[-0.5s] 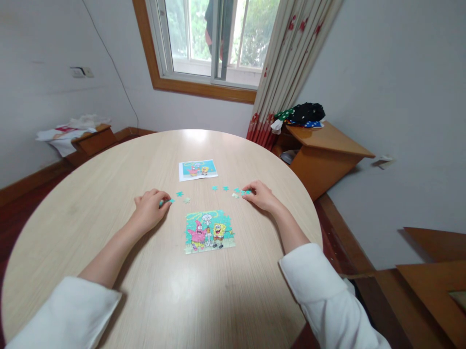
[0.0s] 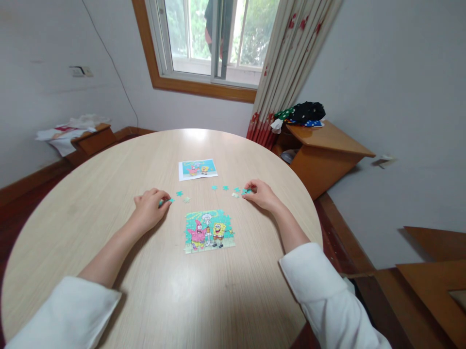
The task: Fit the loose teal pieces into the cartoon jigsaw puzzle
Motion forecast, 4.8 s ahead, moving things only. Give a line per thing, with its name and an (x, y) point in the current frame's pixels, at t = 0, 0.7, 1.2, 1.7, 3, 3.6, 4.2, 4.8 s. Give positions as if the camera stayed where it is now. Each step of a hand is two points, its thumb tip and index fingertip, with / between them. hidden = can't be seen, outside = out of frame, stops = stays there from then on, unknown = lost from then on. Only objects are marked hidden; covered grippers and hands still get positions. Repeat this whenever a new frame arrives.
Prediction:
left hand: (168, 201)/(168, 202) (168, 201)/(169, 202) (168, 201)/(169, 201) (169, 201)/(169, 202) (169, 201)/(169, 201) (169, 201)/(168, 202) (169, 201)/(169, 201) (150, 198)/(160, 197)
right hand: (243, 196)/(245, 192) (246, 185)/(243, 184) (245, 187)/(242, 186) (244, 190)/(241, 190) (244, 192)/(243, 192) (248, 189)/(247, 188) (244, 189)/(236, 190) (234, 193)/(226, 191)

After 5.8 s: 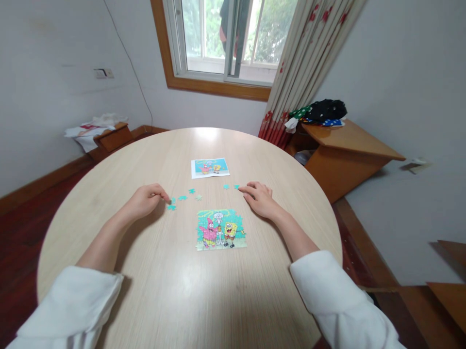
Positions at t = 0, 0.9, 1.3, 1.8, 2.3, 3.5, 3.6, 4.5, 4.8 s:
left hand: (159, 199)/(168, 203) (172, 202)/(181, 203) (172, 202)/(181, 202) (170, 202)/(180, 201) (169, 201)/(180, 199) (167, 194)/(168, 197) (168, 195)/(169, 198) (174, 200)/(172, 199) (171, 200)/(173, 199)
right hand: (245, 194)/(238, 190) (246, 194)/(238, 190) (250, 199)/(238, 206) (248, 202)/(237, 211) (248, 204)/(238, 213) (256, 193)/(243, 196) stops

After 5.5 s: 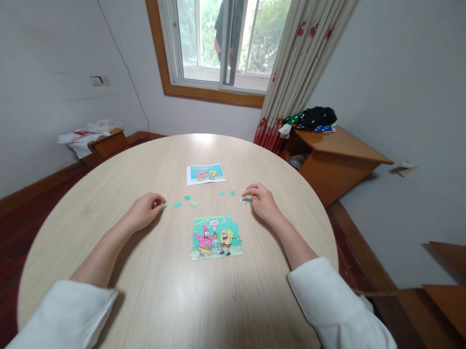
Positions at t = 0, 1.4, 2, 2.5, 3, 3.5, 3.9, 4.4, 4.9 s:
left hand: (166, 205)/(165, 206) (165, 205)/(167, 205) (165, 203)/(165, 203) (156, 195)/(155, 196) (158, 198)/(154, 200) stops
right hand: (253, 196)/(241, 198) (245, 207)/(236, 214) (241, 213)/(230, 219) (241, 213)/(230, 220) (241, 215)/(233, 225) (241, 216)/(233, 227) (237, 221)/(233, 224) (233, 225)/(237, 226) (247, 190)/(252, 198)

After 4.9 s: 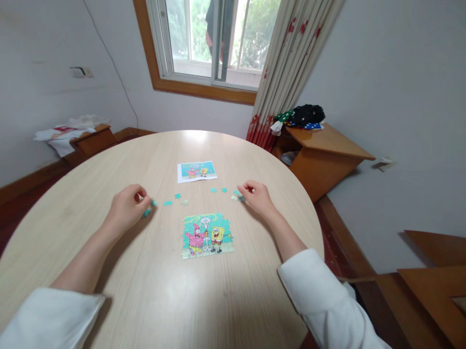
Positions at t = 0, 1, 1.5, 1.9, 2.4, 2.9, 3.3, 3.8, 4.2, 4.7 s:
teal puzzle piece: (224, 190) (224, 190) (224, 190) (224, 190) (224, 190) (224, 190) (224, 190) (224, 190) (224, 190) (223, 200)
right hand: (238, 187)/(243, 195) (237, 194)/(228, 193) (229, 198)/(221, 192) (229, 199)/(220, 193) (231, 200)/(220, 195) (231, 200)/(220, 195) (231, 199)/(221, 193) (232, 198)/(223, 191) (233, 196)/(224, 191) (226, 204)/(221, 207)

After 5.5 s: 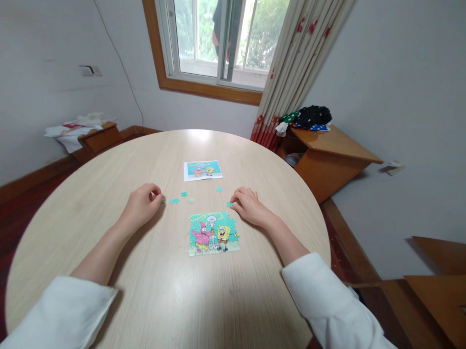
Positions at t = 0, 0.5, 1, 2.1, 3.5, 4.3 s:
left hand: (162, 196)/(159, 198) (162, 196)/(159, 198) (161, 196)/(159, 198) (159, 193)/(161, 195) (147, 190)/(151, 192) (152, 206)/(149, 210)

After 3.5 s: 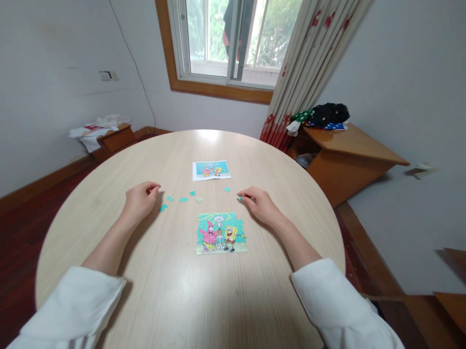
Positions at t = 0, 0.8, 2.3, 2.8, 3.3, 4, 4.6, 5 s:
teal puzzle piece: (240, 198) (238, 199) (227, 202) (231, 203) (232, 203) (233, 204) (233, 204) hidden
teal puzzle piece: (183, 200) (183, 200) (211, 205) (221, 204) stops
left hand: (157, 188)/(161, 190) (162, 204)/(159, 207) (208, 207)/(209, 203) (218, 204)/(220, 205) (218, 202)/(220, 206) (193, 190)/(195, 194) (192, 194)/(193, 193) (192, 195)/(193, 192)
right hand: (242, 198)/(236, 197) (241, 199)/(235, 199) (229, 202)/(224, 200) (235, 201)/(228, 201) (234, 201)/(228, 202) (241, 189)/(241, 197) (239, 191)/(239, 199) (226, 205)/(221, 203)

